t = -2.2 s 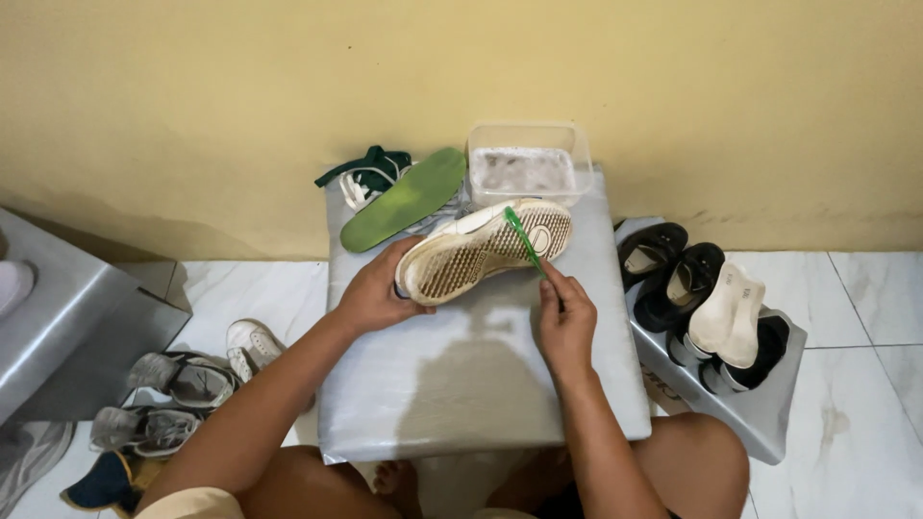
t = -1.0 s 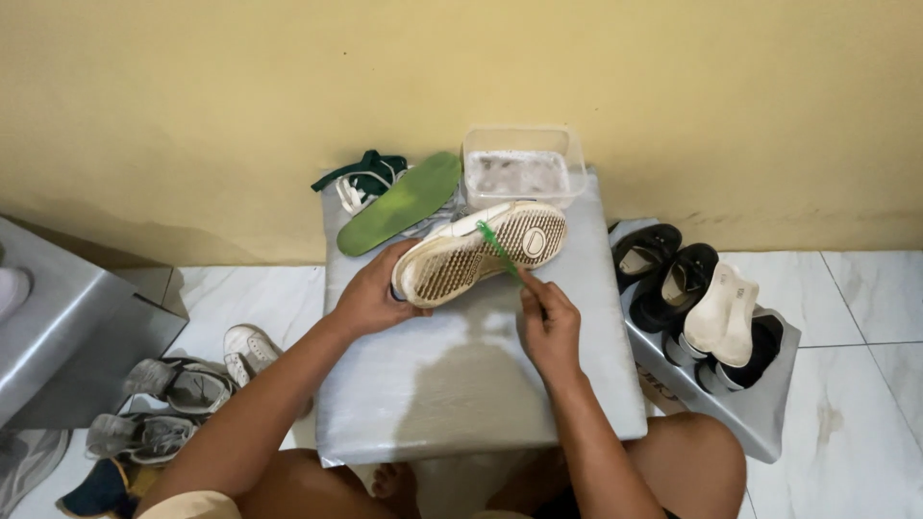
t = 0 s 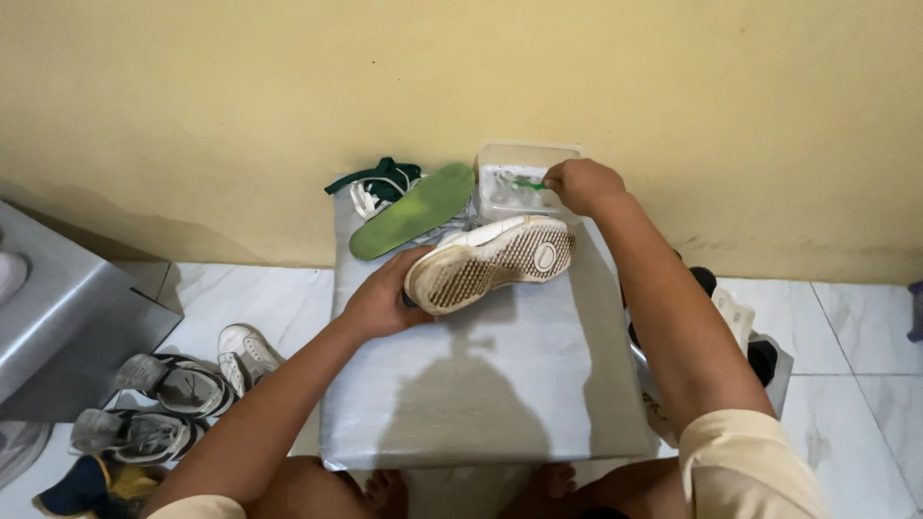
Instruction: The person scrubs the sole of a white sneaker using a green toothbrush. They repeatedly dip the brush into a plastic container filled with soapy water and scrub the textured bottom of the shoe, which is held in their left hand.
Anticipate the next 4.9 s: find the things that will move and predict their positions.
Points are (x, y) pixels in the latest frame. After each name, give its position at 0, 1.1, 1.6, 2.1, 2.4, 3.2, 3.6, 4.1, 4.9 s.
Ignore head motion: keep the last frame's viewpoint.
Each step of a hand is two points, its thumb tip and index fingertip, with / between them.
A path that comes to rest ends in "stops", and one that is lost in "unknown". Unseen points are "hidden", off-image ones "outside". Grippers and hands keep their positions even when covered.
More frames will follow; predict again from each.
white sneaker: (489, 262) (503, 268) (501, 264) (499, 265) (495, 262) (486, 245) (486, 244) (505, 263) (514, 258)
green toothbrush: (542, 185) (580, 191) (546, 189) (615, 199) (625, 220) (619, 226) (625, 230) (615, 237) (499, 301)
left hand: (442, 321)/(436, 248) (461, 324)/(447, 252) (454, 325)/(441, 252) (454, 321)/(441, 251) (450, 324)/(436, 255) (428, 271)/(414, 233) (417, 262)/(409, 231) (462, 293)/(440, 249) (479, 304)/(450, 238)
right hand: (549, 184)/(546, 185) (603, 197)/(589, 188) (559, 187)/(556, 187) (641, 226)/(626, 203) (649, 249)/(638, 228) (641, 253)/(631, 229) (651, 253)/(639, 236) (636, 274)/(629, 243) (528, 340)/(513, 309)

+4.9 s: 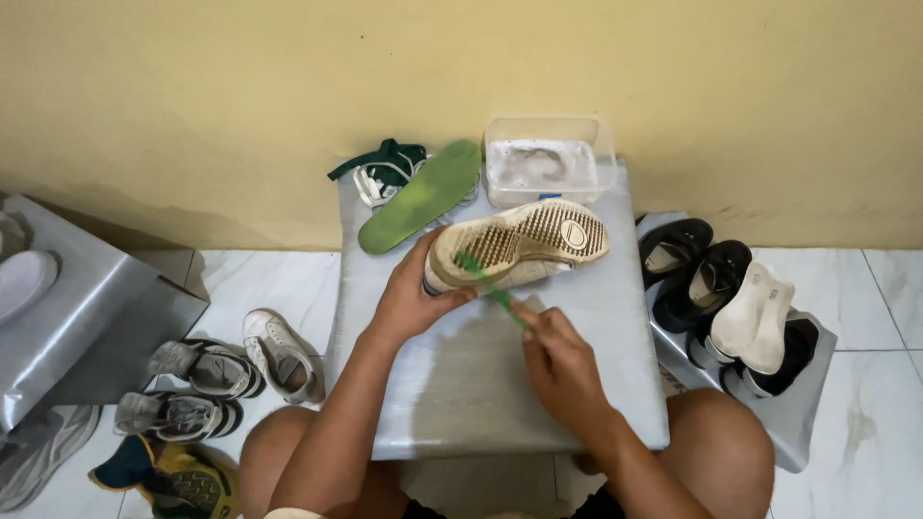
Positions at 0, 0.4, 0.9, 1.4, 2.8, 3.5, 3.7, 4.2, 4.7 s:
white sneaker: (516, 247) (517, 247) (517, 247) (519, 248) (530, 238) stops
green toothbrush: (499, 294) (490, 296) (493, 294) (495, 293) (534, 256) (532, 253) (537, 249) (533, 267) (535, 270)
left hand: (479, 296)/(448, 227) (481, 303)/(451, 228) (482, 305)/(455, 228) (480, 306)/(455, 228) (480, 278)/(446, 216) stops
right hand: (530, 334)/(513, 303) (529, 331)/(513, 318) (535, 328)/(516, 313) (539, 323)/(520, 309) (563, 290)/(551, 270) (560, 290)/(550, 274) (567, 282)/(553, 264) (561, 293)/(547, 273) (563, 297)/(548, 278)

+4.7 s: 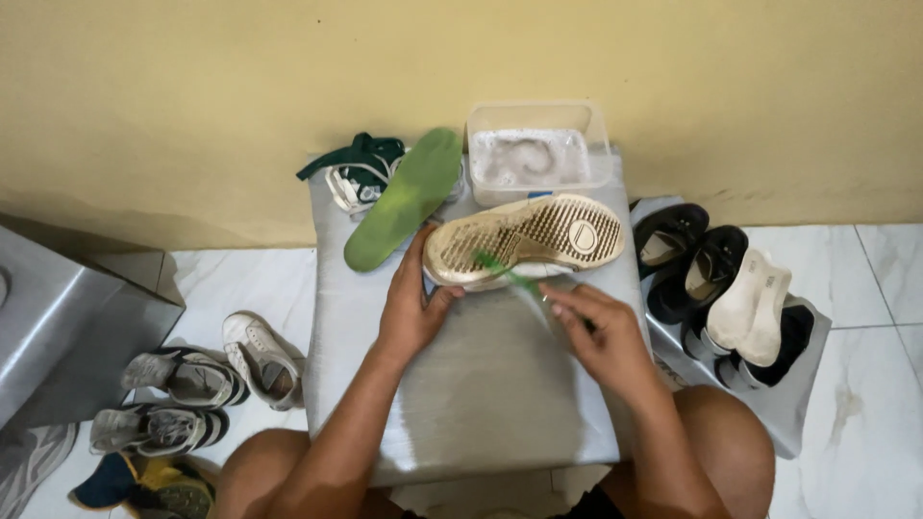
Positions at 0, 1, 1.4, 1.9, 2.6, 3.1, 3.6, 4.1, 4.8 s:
green toothbrush: (525, 283) (555, 275) (554, 280) (559, 281) (556, 281) (558, 274) (558, 274) (538, 284) (520, 293)
right hand: (556, 310)/(539, 291) (579, 296)/(566, 281) (575, 299)/(564, 284) (578, 295)/(570, 279) (571, 295)/(564, 281) (573, 290)/(567, 275) (573, 287)/(567, 273) (560, 301)/(549, 285) (538, 312)/(527, 297)

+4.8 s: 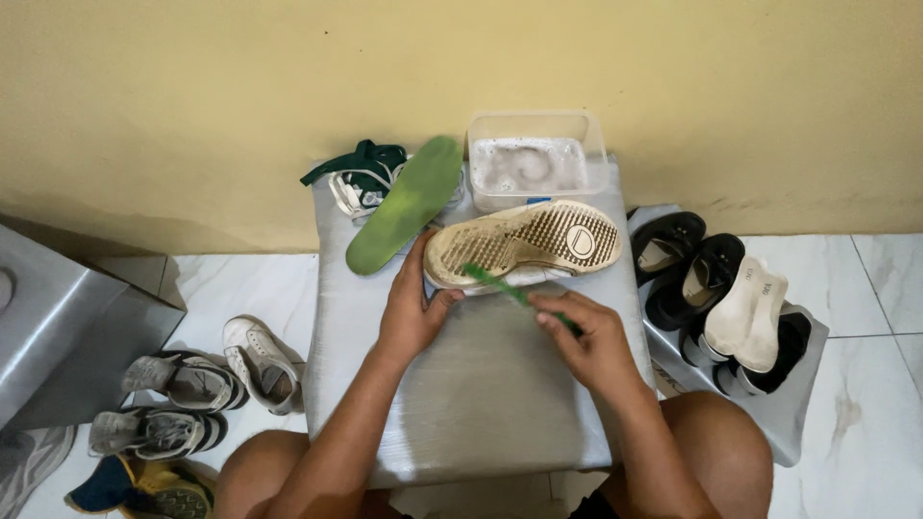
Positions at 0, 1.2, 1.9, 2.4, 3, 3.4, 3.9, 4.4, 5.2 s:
green toothbrush: (518, 296) (516, 292) (529, 285) (539, 269) (490, 279) (510, 263) (500, 280) (504, 283) (532, 278)
right hand: (536, 314)/(525, 299) (547, 309)/(532, 299) (553, 302)/(539, 288) (557, 295)/(548, 281) (530, 314)/(508, 289) (548, 300)/(526, 278) (536, 306)/(522, 317) (542, 303)/(518, 286) (565, 298)/(543, 283)

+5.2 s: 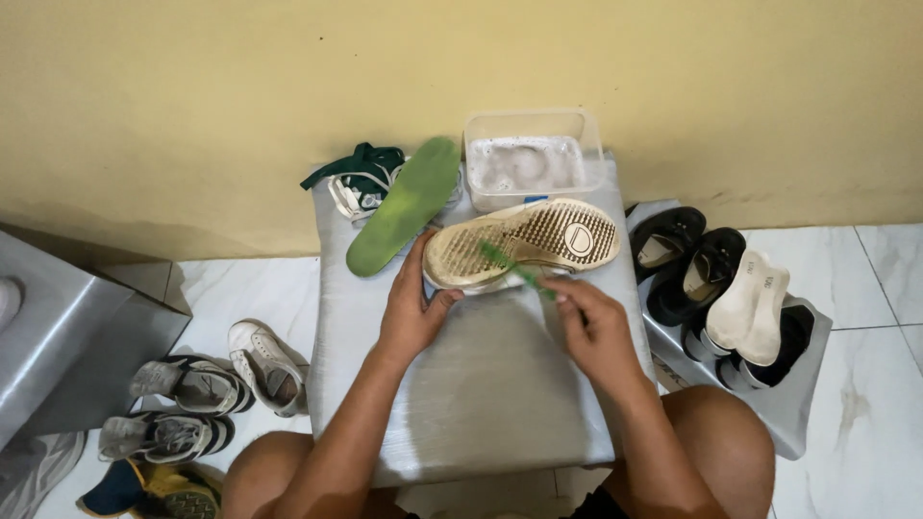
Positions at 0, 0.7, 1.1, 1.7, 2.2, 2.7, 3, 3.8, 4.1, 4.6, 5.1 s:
green toothbrush: (529, 278) (537, 277) (543, 277) (543, 279) (504, 298) (510, 298) (498, 298) (537, 293) (510, 300) (568, 251) (532, 165)
right hand: (562, 298)/(541, 283) (566, 294)/(546, 281) (565, 294)/(551, 280) (566, 297)/(553, 283) (535, 318)/(519, 306) (539, 318)/(528, 309) (527, 322)/(514, 310) (567, 312)/(553, 303) (536, 318)/(523, 307) (583, 277)/(579, 257) (546, 162)/(543, 159)

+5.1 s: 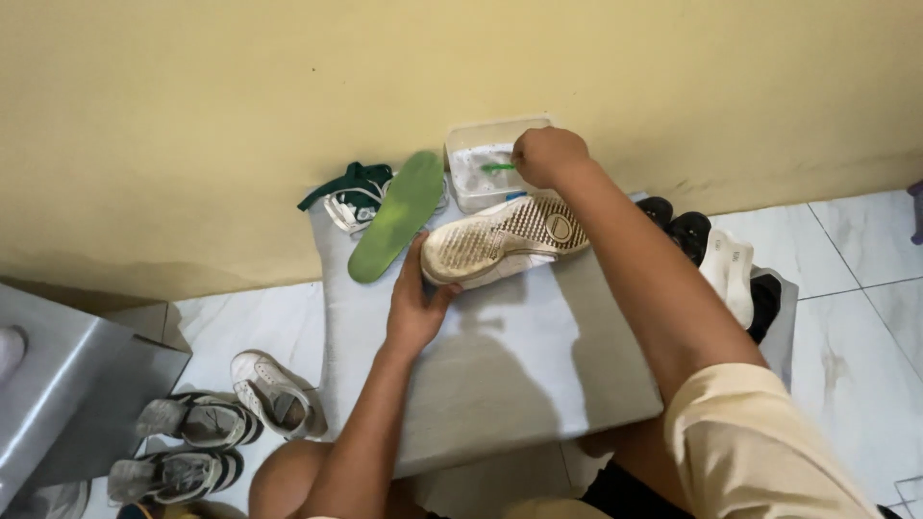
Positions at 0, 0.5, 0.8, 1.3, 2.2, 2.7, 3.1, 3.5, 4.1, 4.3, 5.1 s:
green toothbrush: (508, 166) (505, 161) (509, 161) (508, 160) (590, 179) (601, 191) (620, 188) (616, 186) (572, 221) (568, 230) (517, 271)
left hand: (464, 283)/(422, 232) (466, 284)/(427, 232) (464, 285)/(426, 233) (463, 282)/(426, 233) (463, 280)/(423, 230) (468, 283)/(424, 230) (468, 281)/(422, 235) (463, 278)/(418, 238) (461, 292)/(416, 254) stops
right hand: (519, 162)/(516, 160) (517, 166)/(513, 158) (521, 167)/(518, 163) (519, 165)/(518, 161) (603, 192)/(600, 174) (616, 198)/(608, 193) (640, 190)/(627, 188) (634, 191)/(623, 185) (593, 239)/(583, 219) (584, 234)/(581, 228) (520, 311)/(527, 310)

